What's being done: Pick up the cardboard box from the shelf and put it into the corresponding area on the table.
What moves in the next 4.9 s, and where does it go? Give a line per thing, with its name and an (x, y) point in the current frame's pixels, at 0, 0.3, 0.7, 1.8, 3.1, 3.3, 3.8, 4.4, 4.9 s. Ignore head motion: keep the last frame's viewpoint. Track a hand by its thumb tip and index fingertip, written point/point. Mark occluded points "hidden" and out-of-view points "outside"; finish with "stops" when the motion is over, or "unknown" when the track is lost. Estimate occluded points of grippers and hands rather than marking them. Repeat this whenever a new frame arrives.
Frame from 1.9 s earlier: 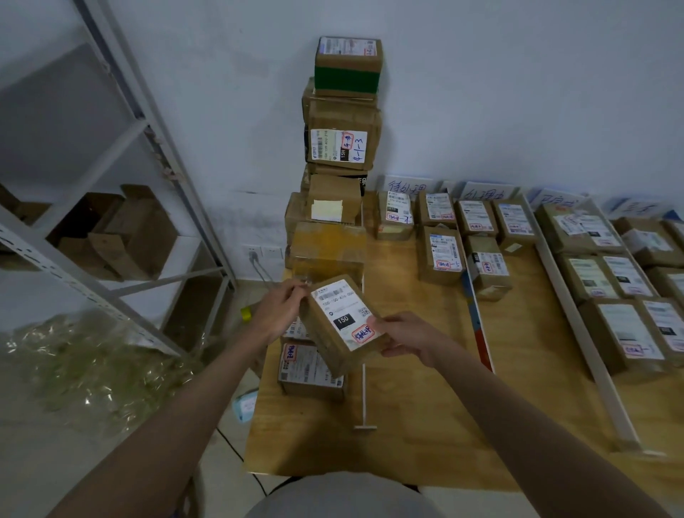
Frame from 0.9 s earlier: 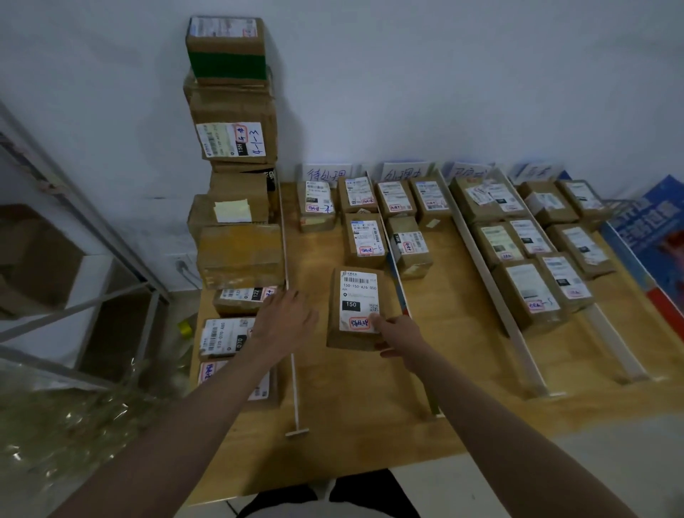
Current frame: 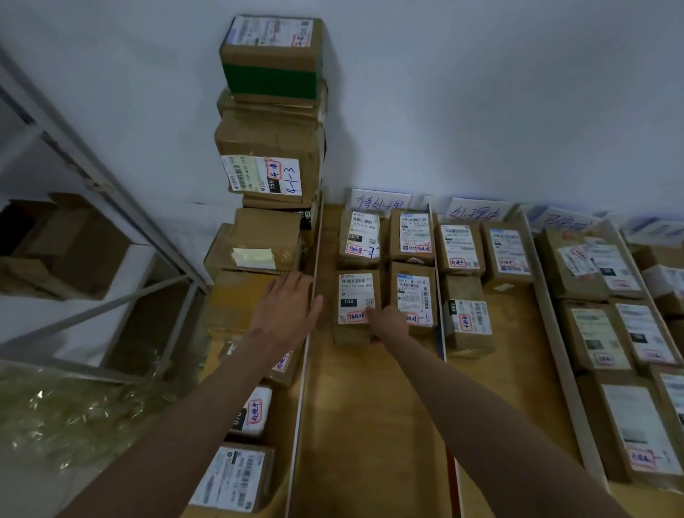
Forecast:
small cardboard box with 150 label: (356, 304) (359, 297) (355, 287) stops
cardboard box with yellow tape: (235, 302) (235, 302) (235, 302) (235, 302) (285, 349) (286, 351) (289, 369) (297, 398) (445, 446)
left hand: (320, 292)/(312, 280) (325, 291)/(317, 279) (321, 298)/(314, 287) (230, 328)/(217, 306) (237, 379)/(221, 301) (239, 345)/(221, 298) (242, 357)/(232, 321) (283, 362)/(291, 317) (400, 419)/(405, 375)
right hand: (368, 307)/(371, 319) (372, 303)/(372, 315) (373, 333)/(378, 307) (321, 324)/(336, 314) (343, 327)/(355, 332) (341, 331)/(349, 332) (336, 364)/(341, 356) (324, 433)/(335, 409) (471, 477)/(467, 489)

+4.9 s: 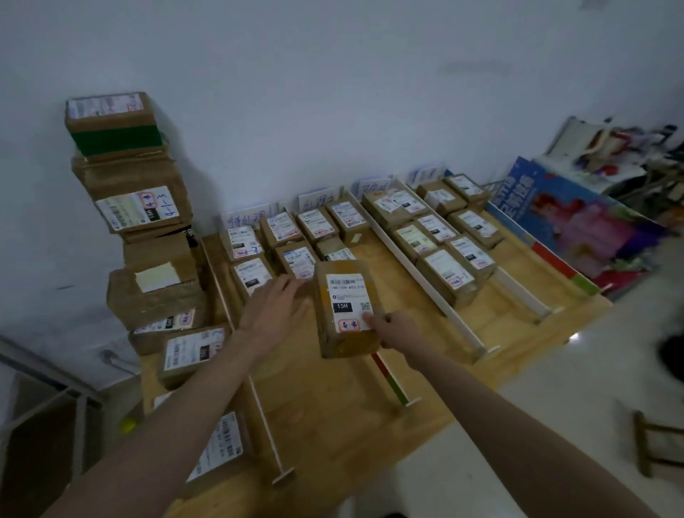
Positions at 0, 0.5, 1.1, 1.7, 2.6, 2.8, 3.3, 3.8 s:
cardboard box with yellow tape: (346, 308) (497, 329) (589, 318) (576, 244) (547, 199) (543, 192) (532, 196) (514, 206)
left hand: (310, 296)/(304, 277) (450, 325)/(432, 311) (538, 303)/(511, 294) (524, 246)/(509, 241) (525, 224)/(504, 225) (520, 221)/(502, 221) (516, 219)/(496, 218) (510, 221)/(493, 223)
right hand: (364, 311)/(372, 327) (510, 333)/(506, 354) (600, 325)/(592, 342) (587, 249)/(584, 265) (544, 210)/(544, 219) (538, 205)/(540, 213) (525, 207)/(526, 217) (512, 213)/(508, 228)

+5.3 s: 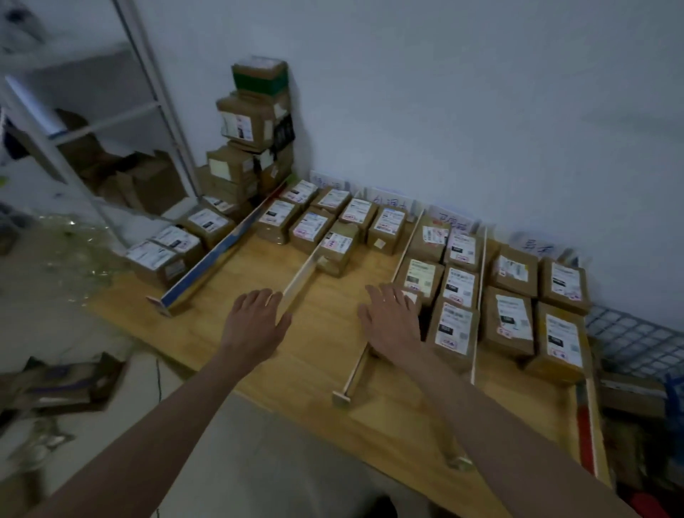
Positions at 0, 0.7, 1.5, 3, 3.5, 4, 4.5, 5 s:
cardboard box with large white label: (154, 262) (154, 262) (148, 257) (127, 275) (112, 256) (148, 233) (220, 243) (247, 243)
left hand: (289, 310)/(280, 294) (149, 276)/(143, 268) (123, 250)/(128, 238) (108, 271)/(113, 275) (100, 251)/(107, 248) (135, 222)/(141, 221) (213, 232)/(214, 229) (242, 235)/(238, 233)
right hand: (362, 304)/(369, 287) (217, 266)/(228, 256) (156, 257)/(168, 248) (117, 272)/(135, 260) (117, 253)/(127, 243) (185, 227)/(205, 223) (250, 242)/(267, 237) (279, 251)/(293, 246)

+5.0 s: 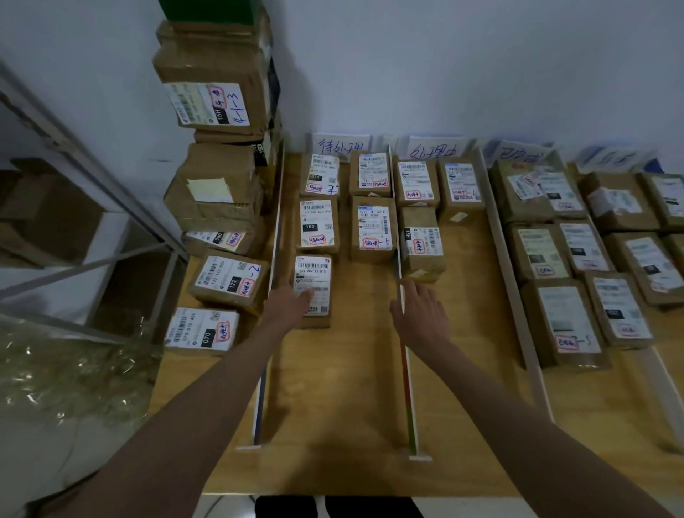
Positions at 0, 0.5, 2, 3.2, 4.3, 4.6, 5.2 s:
small cardboard box with 070 label: (202, 331) (202, 331) (206, 332) (190, 335) (387, 344) (483, 377) (542, 344)
left hand: (312, 288)/(295, 281) (314, 305)/(300, 276) (172, 352)/(173, 330) (130, 332)/(136, 309) (309, 329)/(310, 290) (407, 358)/(395, 319) (480, 351)/(457, 314)
right hand: (395, 299)/(402, 280) (387, 289)/(396, 265) (231, 340)/(230, 318) (188, 346)/(200, 346) (397, 360)/(399, 374) (505, 397)/(498, 407) (578, 359)/(566, 366)

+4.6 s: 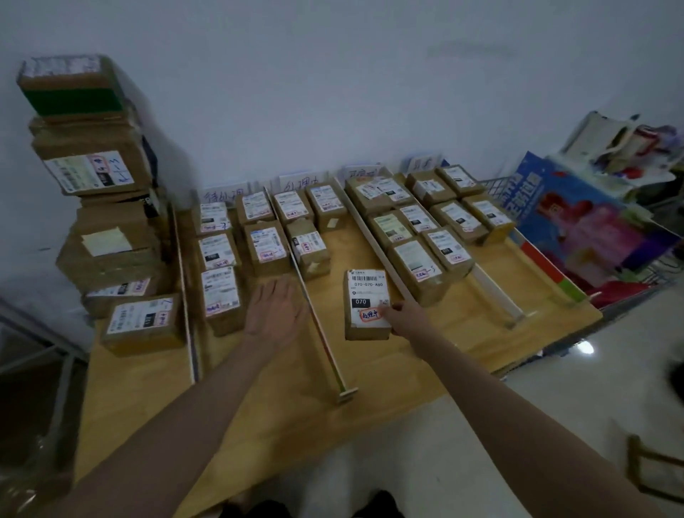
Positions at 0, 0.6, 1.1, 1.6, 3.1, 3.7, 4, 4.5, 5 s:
small cardboard box with 070 label: (367, 303) (402, 272) (362, 238) (344, 238) stops
left hand: (306, 302)/(292, 283) (355, 282)/(334, 267) (333, 247)/(316, 237) (319, 241)/(304, 235) (260, 277)/(232, 263) (83, 274)/(51, 253) (9, 212)/outside (30, 130)/(21, 136) (42, 130)/(45, 146)
right hand: (379, 305)/(380, 317) (417, 269)/(416, 280) (373, 237)/(375, 245) (352, 240)/(355, 246) (341, 222)/(335, 203) (183, 233)/(190, 217) (123, 194)/(140, 191) (108, 126)/(129, 130) (115, 128)/(127, 134)

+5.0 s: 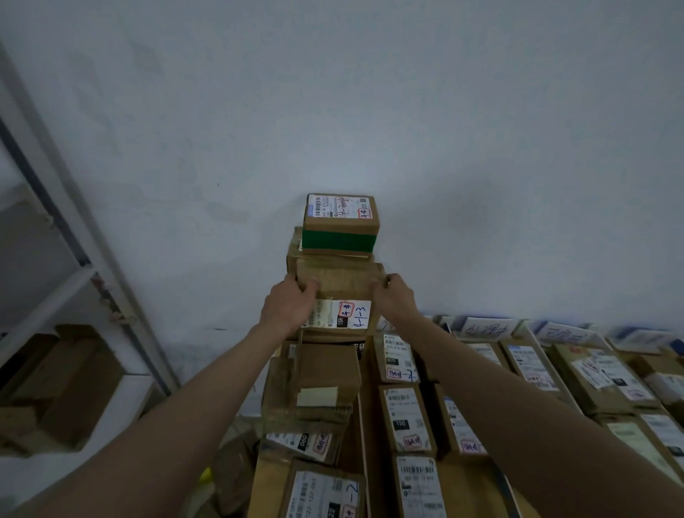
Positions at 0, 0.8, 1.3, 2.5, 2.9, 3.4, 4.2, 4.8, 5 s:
cardboard box marked 4-1-3: (339, 297) (374, 378) (454, 430) outside outside outside outside outside outside
left hand: (315, 276)/(303, 283) (374, 319)/(363, 320) (402, 450)/(385, 422) outside outside outside outside outside outside
right hand: (376, 281)/(379, 284) (414, 423)/(409, 415) (501, 483)/(492, 485) outside outside outside outside outside outside

